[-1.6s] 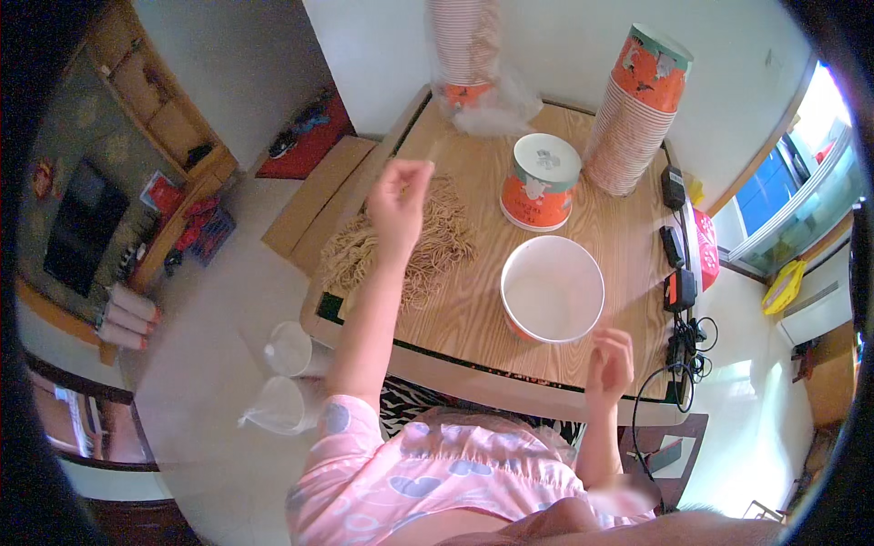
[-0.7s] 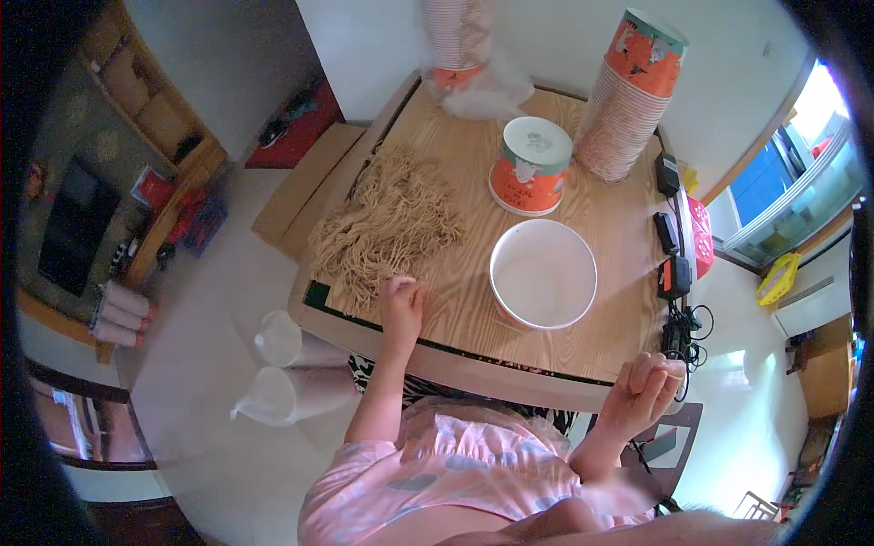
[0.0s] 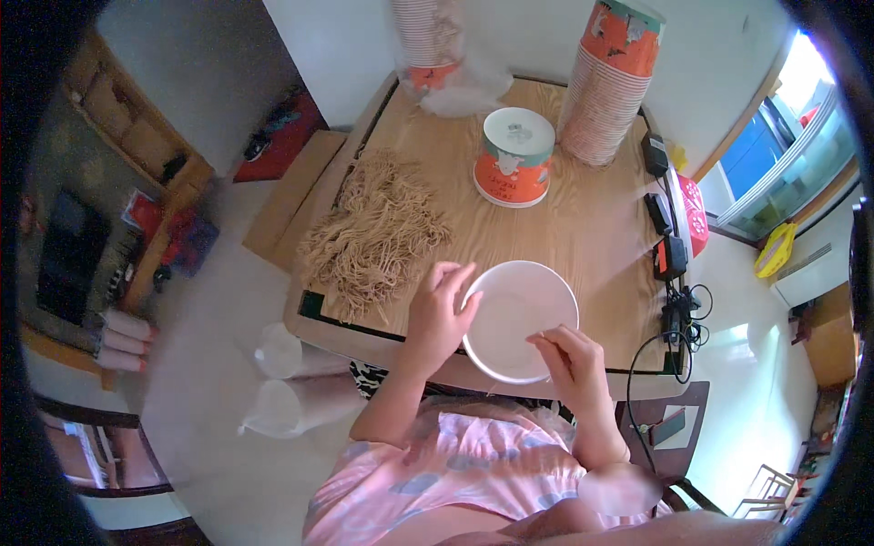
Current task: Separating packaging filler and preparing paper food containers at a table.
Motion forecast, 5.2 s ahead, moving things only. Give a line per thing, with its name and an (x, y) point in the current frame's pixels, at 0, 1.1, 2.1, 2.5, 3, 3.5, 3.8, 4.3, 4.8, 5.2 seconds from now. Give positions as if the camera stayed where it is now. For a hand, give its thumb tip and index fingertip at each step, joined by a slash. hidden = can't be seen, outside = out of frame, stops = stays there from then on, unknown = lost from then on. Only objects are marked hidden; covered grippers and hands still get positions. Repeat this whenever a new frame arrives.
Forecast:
orange paper bucket with white interior: (520, 322) (503, 343) (519, 317) (519, 317) (520, 317) (520, 316) (509, 316) (502, 317) stops
piece of tan twine: (509, 358) (512, 296) (537, 281) (543, 268) (543, 267) (544, 264) (537, 262) stops
left hand: (478, 295)/(471, 271) (508, 294)/(508, 293) (534, 283)/(533, 279) (539, 272)/(535, 269) (537, 270)/(533, 268) (539, 273)/(535, 268) (526, 267)/(521, 267) stops
right hand: (542, 343)/(539, 341) (559, 341)/(568, 331) (549, 285)/(552, 279) (551, 276)/(554, 268) (554, 273)/(555, 267) (548, 270)/(554, 272) (555, 272)/(556, 264) (551, 282)/(550, 266) (551, 283)/(548, 268) (551, 275)/(545, 270)

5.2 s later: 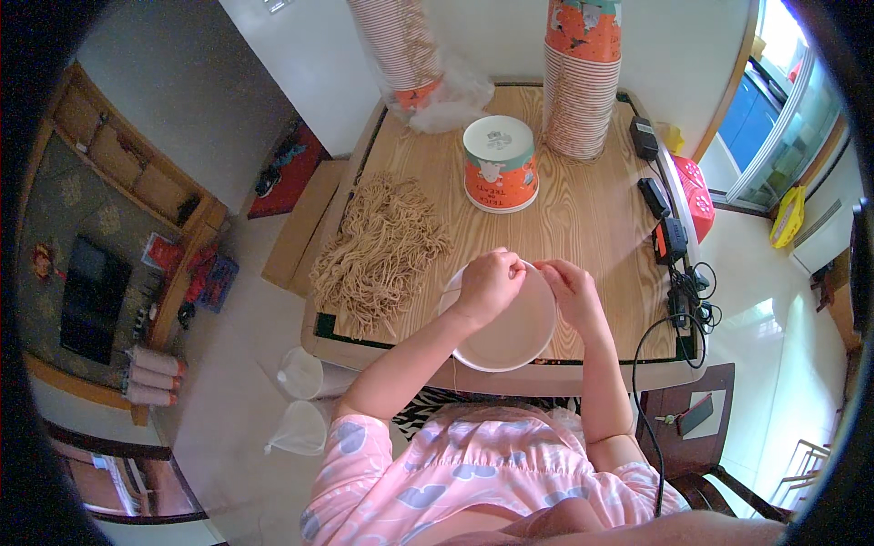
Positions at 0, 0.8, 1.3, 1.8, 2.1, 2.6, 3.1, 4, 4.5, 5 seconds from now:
orange paper bucket with white interior: (500, 317) (497, 312) (495, 313) (495, 314) (495, 314) (494, 315) (493, 315) (496, 307) (507, 320) (528, 349)
piece of tan twine: (530, 266) (532, 289) (533, 281) (526, 269) (525, 269) (525, 270) (526, 270) (519, 250) (505, 252) (510, 262)
left hand: (521, 271)/(516, 271) (527, 291)/(526, 290) (526, 286)/(522, 284) (512, 273)/(507, 273) (513, 271)/(507, 272) (510, 270)/(503, 273) (511, 270)/(504, 273) (509, 260)/(504, 250) (501, 251)/(497, 251) (507, 261)/(507, 265)
right hand: (544, 272)/(539, 268) (538, 299)/(540, 289) (539, 284)/(543, 288) (540, 279)/(541, 272) (539, 279)/(541, 271) (540, 280)/(540, 273) (536, 279)/(539, 274) (537, 246)/(534, 253) (538, 274)/(540, 260) (526, 291)/(527, 284)

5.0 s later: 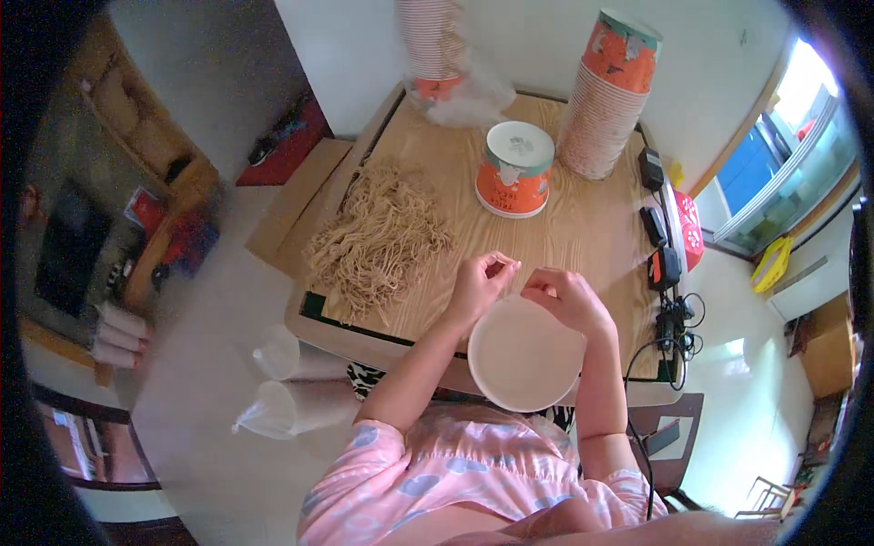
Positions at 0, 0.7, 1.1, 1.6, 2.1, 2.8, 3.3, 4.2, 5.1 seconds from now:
piece of tan twine: (518, 266) (538, 286) (541, 282) (544, 274) (534, 286) (526, 292) stops
left hand: (515, 265)/(514, 269) (534, 290)/(530, 282) (540, 288)/(536, 284) (536, 285)/(530, 283) (530, 284)/(523, 284) (517, 299)/(525, 292) (514, 304)/(524, 299) (528, 283)/(528, 290) (530, 283)/(527, 296)
right hand: (531, 297)/(532, 290) (541, 272)/(540, 275) (545, 273)/(544, 274) (569, 258)/(569, 253) (537, 279)/(541, 286) (535, 284)/(533, 285) (530, 287)/(529, 287) (541, 295)/(545, 290) (535, 298)/(539, 289)

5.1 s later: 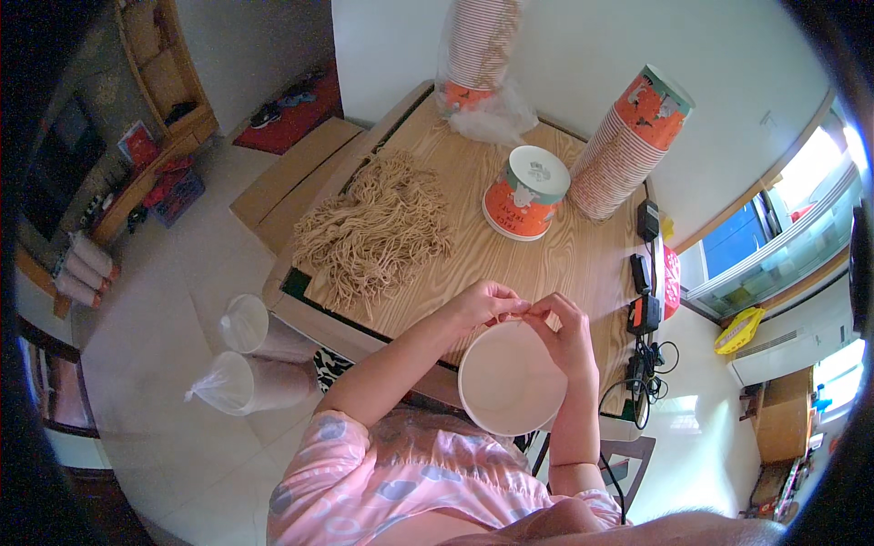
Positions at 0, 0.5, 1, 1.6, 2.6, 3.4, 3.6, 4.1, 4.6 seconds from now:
orange paper bucket with white interior: (512, 378) (513, 379) (514, 379) (514, 382) (501, 412) (493, 420) stops
piece of tan twine: (524, 313) (525, 313) (525, 313) (521, 312) (521, 349) (511, 360) (514, 357) stops
left hand: (527, 304)/(520, 316) (522, 303)/(523, 310) (521, 310)/(525, 310) (519, 305)/(519, 306) (516, 345)/(518, 342) (509, 351)/(511, 348) stops
right hand: (529, 319)/(536, 312) (527, 314)/(535, 310) (527, 310)/(533, 307) (530, 314)/(531, 310) (525, 352)/(528, 347) (519, 361)/(518, 360) (520, 360)/(517, 360) (523, 356)/(520, 358) (521, 355)/(523, 352)

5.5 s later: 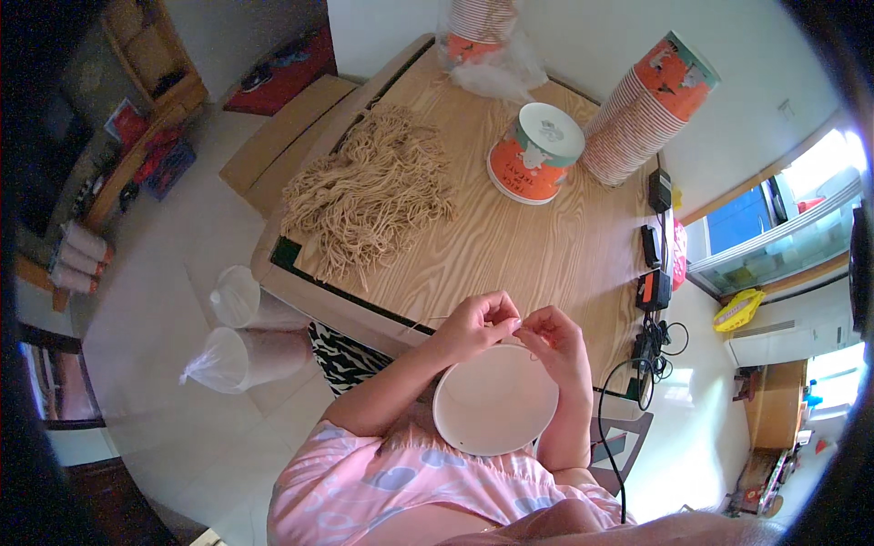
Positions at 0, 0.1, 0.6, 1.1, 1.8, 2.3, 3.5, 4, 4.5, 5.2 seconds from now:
orange paper bucket with white interior: (496, 399) (496, 398) (497, 398) (496, 398) (494, 398) (496, 399) (498, 399) (498, 400) (499, 386) (504, 383)
piece of tan twine: (519, 332) (519, 331) (524, 332) (523, 329) (523, 332) (522, 330) (523, 324) (527, 324) (538, 350) (532, 378)
left hand: (519, 323)/(512, 324) (519, 323)/(512, 323) (519, 326)/(514, 321) (522, 320)/(519, 320) (523, 323)/(525, 317) (525, 317)/(526, 316) (520, 309)/(517, 315) (522, 309)/(520, 309) (527, 346)/(526, 343) (522, 357)/(520, 355)
right hand: (520, 333)/(525, 327) (520, 334)/(524, 329) (527, 330)/(528, 333) (525, 331)/(530, 328) (525, 334)/(526, 331) (528, 328)/(529, 330) (521, 326)/(523, 328) (525, 314)/(522, 318) (542, 352)/(545, 350) (528, 378)/(536, 370)

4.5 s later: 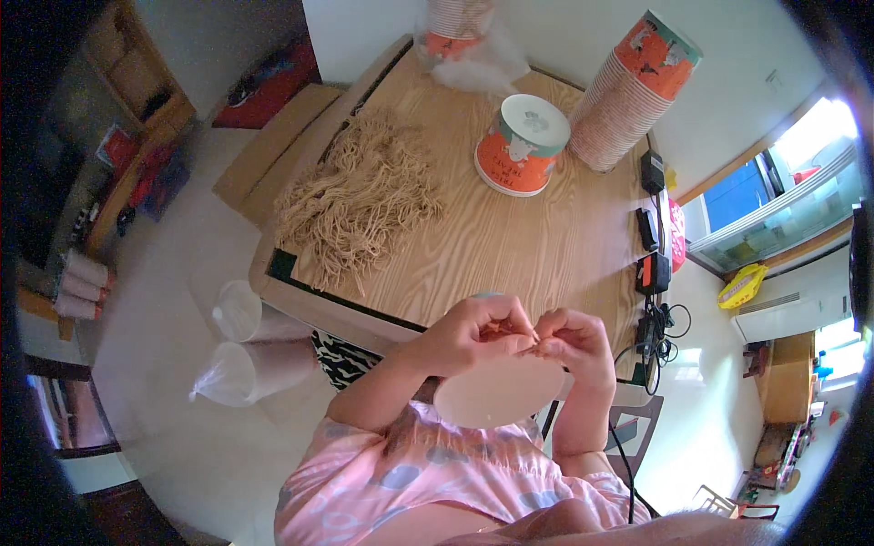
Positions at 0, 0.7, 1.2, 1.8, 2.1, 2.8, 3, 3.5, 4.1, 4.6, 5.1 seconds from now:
orange paper bucket with white interior: (498, 382) (503, 378) (503, 367) stops
piece of tan twine: (535, 344) (531, 372) (534, 347) (528, 376) (528, 376) (525, 373) (527, 368) (529, 365) (528, 367) (528, 367) (521, 364)
left hand: (523, 340)/(523, 337) (520, 352)/(517, 349) (520, 309)/(516, 308) (511, 367)/(517, 355) (518, 355)/(522, 349) (508, 355)/(516, 346) (526, 353)/(530, 342) (529, 347)/(530, 338) (529, 353)/(532, 343) (519, 349)/(519, 342) (517, 348)/(518, 340)
right hand: (540, 345)/(543, 343) (528, 372)/(536, 364) (533, 381)/(546, 373) (529, 395)/(540, 379) (525, 401)/(539, 379) (532, 394)/(534, 385) (531, 389)/(538, 367) stops

